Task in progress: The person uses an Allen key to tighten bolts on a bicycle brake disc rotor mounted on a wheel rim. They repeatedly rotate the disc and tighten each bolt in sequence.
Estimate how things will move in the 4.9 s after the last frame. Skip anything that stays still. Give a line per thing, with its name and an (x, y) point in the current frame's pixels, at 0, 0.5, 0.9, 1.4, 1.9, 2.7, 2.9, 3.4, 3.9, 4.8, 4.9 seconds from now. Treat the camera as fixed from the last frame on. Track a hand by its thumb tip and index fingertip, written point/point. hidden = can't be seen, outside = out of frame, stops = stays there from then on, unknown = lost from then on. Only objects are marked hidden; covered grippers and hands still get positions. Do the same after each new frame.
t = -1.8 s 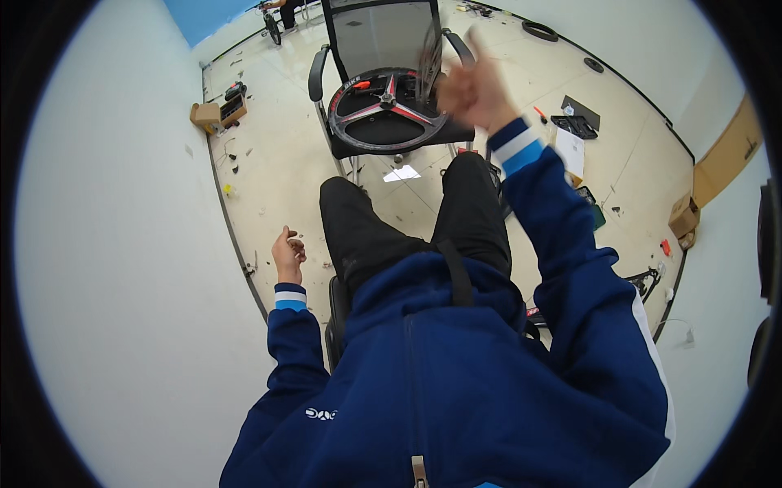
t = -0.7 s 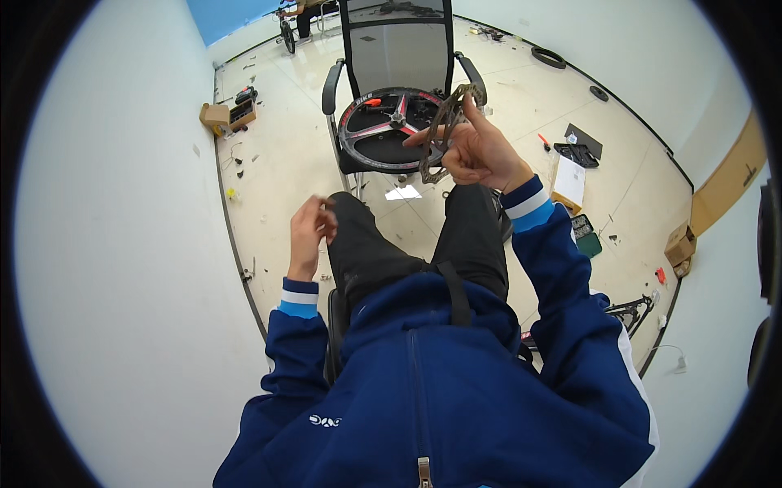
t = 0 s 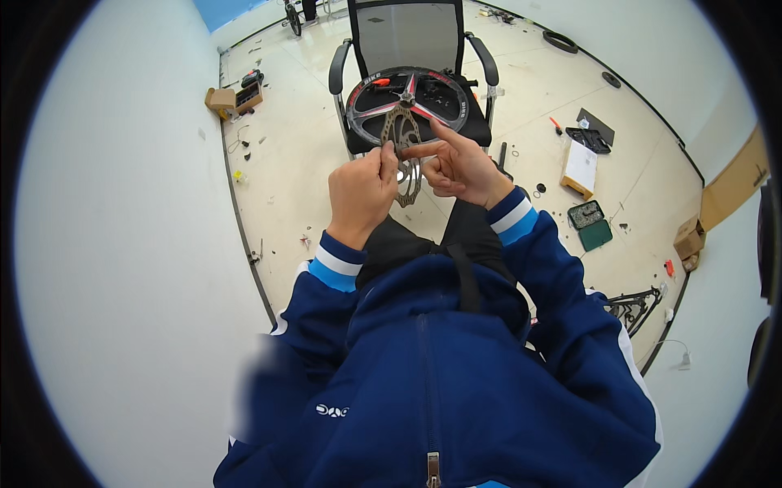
silver brake disc rotor: (402, 152) (445, 38) (450, 122) (457, 128) (471, 124) (457, 120) (482, 124) (510, 142) (424, 146) (406, 103) (406, 103)
left hand: (392, 146)/(382, 169) (311, 158)/(324, 187) (307, 164)/(323, 193) (314, 168)/(328, 198) (323, 174)/(330, 202) (329, 180)/(332, 204) (333, 184)/(332, 206) (339, 186)/(334, 207) (396, 146)/(401, 158) (387, 103)/(391, 112) (388, 103)/(391, 112)
right hand: (434, 117)/(400, 159) (498, 30)/(431, 39) (497, 80)/(423, 116) (493, 90)/(436, 124) (504, 87)/(443, 114) (468, 146)/(436, 115) (531, 110)/(450, 112) (514, 113)/(498, 128) (409, 183)/(429, 178) (428, 99)/(430, 104) (429, 99)/(431, 104)

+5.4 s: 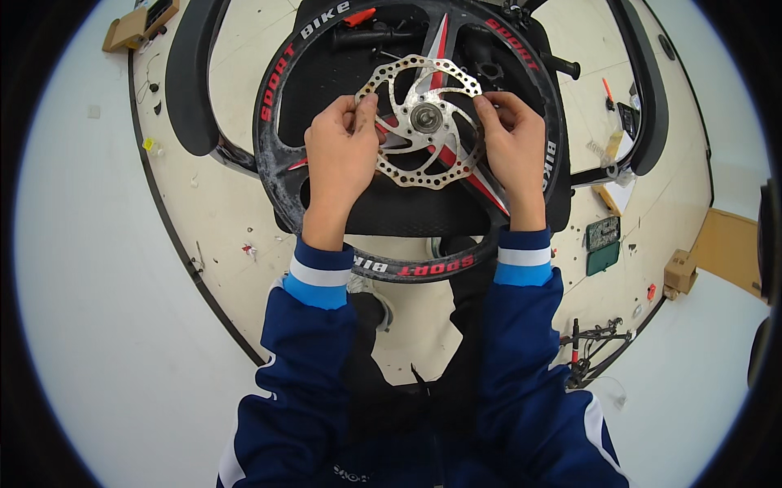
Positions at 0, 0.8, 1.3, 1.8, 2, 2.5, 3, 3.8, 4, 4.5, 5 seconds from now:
left hand: (372, 97)/(375, 118) (308, 84)/(325, 109) (300, 92)/(319, 114) (280, 100)/(302, 118) (283, 101)/(304, 120) (338, 88)/(338, 98) (468, 87)/(472, 80) (486, 83)/(483, 79) (489, 54)/(484, 42) (362, 112)/(355, 103) (343, 109)/(336, 103)
right hand: (479, 98)/(480, 102) (525, 112)/(528, 106) (492, 116)/(506, 106) (491, 100)/(498, 88) (489, 100)/(498, 86) (491, 106)/(492, 92) (489, 107)/(490, 103) (486, 120)/(489, 113) (485, 122)/(486, 115) (494, 130)/(501, 119) (506, 126)/(508, 113)

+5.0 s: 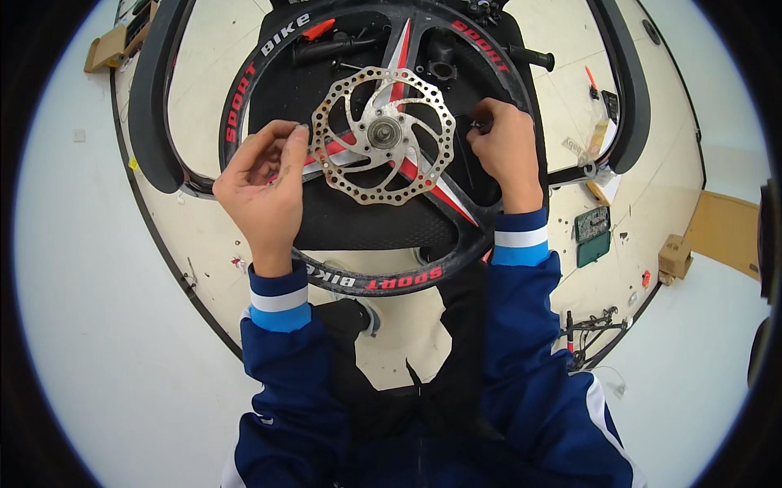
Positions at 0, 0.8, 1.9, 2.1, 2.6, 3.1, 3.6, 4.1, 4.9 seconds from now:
black Allen key: hidden hidden (444, 101) (441, 100) (410, 112) (409, 113) (394, 122) (389, 114) (376, 123)
small black bolt: (304, 126) hidden (376, 144) (377, 146) (376, 146) (373, 145) hidden hidden hidden
left hand: (298, 132)/(292, 127) (327, 134)/(320, 120) (366, 152)/(368, 136) (367, 152)/(370, 138) (368, 151)/(357, 119) (366, 152)/(361, 122) (368, 152)/(370, 134) (364, 151)/(365, 133) (363, 152)/(364, 130)
right hand: (476, 128)/(478, 113) (462, 149)/(471, 145) (451, 88)/(444, 89) (445, 90)/(439, 89) (402, 117)/(401, 108) (386, 134)/(383, 124) (377, 137)/(375, 114) (367, 133)/(370, 113) (373, 127)/(373, 113)

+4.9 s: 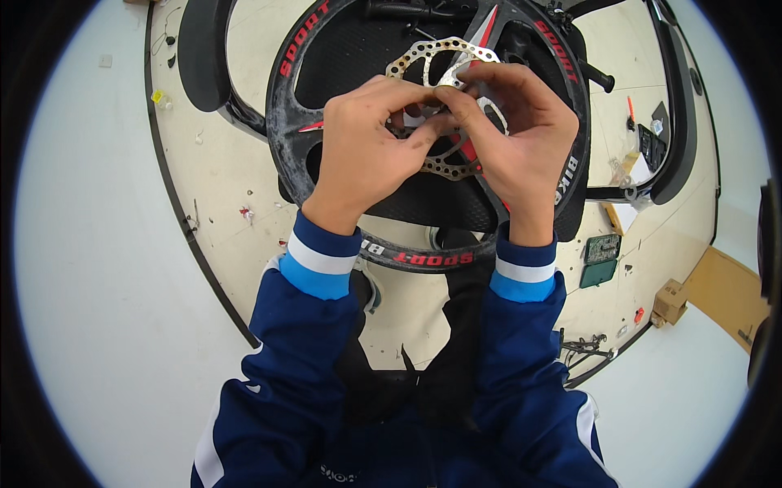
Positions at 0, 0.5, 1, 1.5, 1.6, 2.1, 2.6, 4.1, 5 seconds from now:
black Allen key: (466, 88) (460, 83) (478, 72) (471, 84) (481, 81) (488, 94) (433, 116) (447, 71) (457, 80)
small black bolt: hidden hidden (450, 99) (452, 94) (453, 93) (395, 70) hidden hidden hidden
left hand: (432, 116)/(440, 94) (430, 113)/(440, 92) (429, 109)/(445, 92) (426, 107)/(440, 89) (427, 105)/(439, 87) (395, 81)/(390, 73) (410, 98)/(400, 90) (431, 95)/(425, 76) (429, 116)/(430, 101)
right hand: (457, 93)/(459, 79) (453, 92)/(461, 82) (469, 80)/(477, 58) (454, 89)/(471, 82) (458, 85)/(467, 74) (486, 107)/(488, 95) (452, 107)/(455, 98) (467, 69)/(446, 55) outside/(428, 9)

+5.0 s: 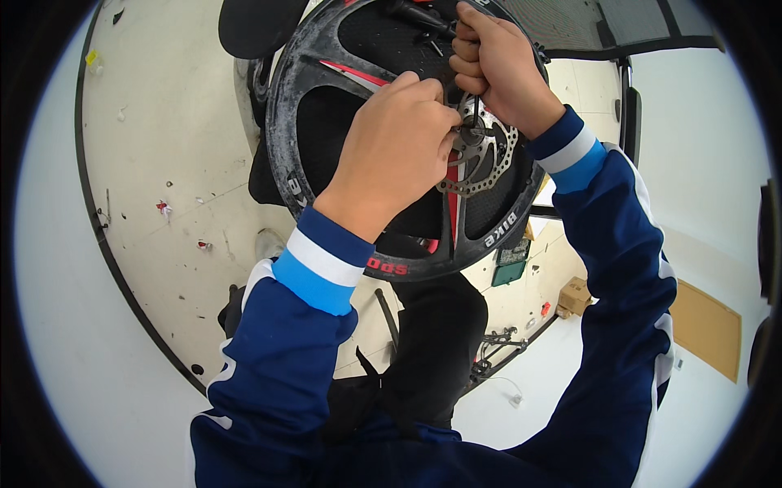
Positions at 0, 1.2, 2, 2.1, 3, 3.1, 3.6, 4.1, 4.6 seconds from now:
silver brake disc rotor: (463, 129) (463, 129) (463, 133) (462, 134) (447, 131) (443, 131) (436, 125) (462, 131) (462, 131)
black Allen key: (475, 107) (472, 90) (471, 99) (474, 103) (606, 116) (617, 119) (512, 144) (519, 173) (451, 142)
small black bolt: hidden hidden hidden hidden hidden hidden hidden (484, 154) (453, 151)
left hand: (447, 135)/(451, 121) (469, 133)/(459, 127) (448, 89)/(430, 88) (447, 87)/(429, 87) (442, 85)/(425, 84) (440, 84)/(421, 84) (429, 74)/(409, 64) (465, 149)/(468, 140) (446, 156)/(448, 146)
right hand: (464, 5)/(479, 38) (477, 81)/(468, 43) (473, 108)/(481, 68) (474, 112)/(487, 76) (580, 77)/(580, 58) (578, 117)/(575, 110) (491, 153)/(496, 159) (488, 164)/(490, 161) (456, 156)/(463, 146)

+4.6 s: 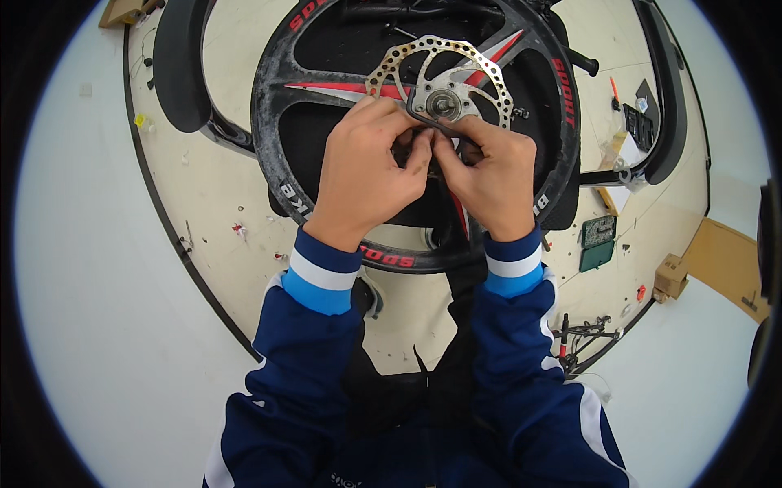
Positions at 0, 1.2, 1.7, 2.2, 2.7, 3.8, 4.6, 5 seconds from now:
black Allen key: (430, 122) (506, 114) (487, 121) (473, 120) (464, 115) (482, 113) (478, 135) hidden
left hand: (425, 139)/(424, 128) (425, 139)/(431, 119) (423, 142)/(429, 117) (430, 138)/(431, 124) (422, 137)/(430, 118) (431, 135)/(439, 112) (424, 118)/(423, 106) (443, 176)/(446, 162)
right hand: (439, 136)/(446, 123) (474, 112)/(460, 111) (441, 124)/(446, 118) (451, 128)/(459, 114) (455, 127)/(458, 111) (447, 123)/(456, 115) (483, 167)/(481, 134) (460, 187)/(460, 153)

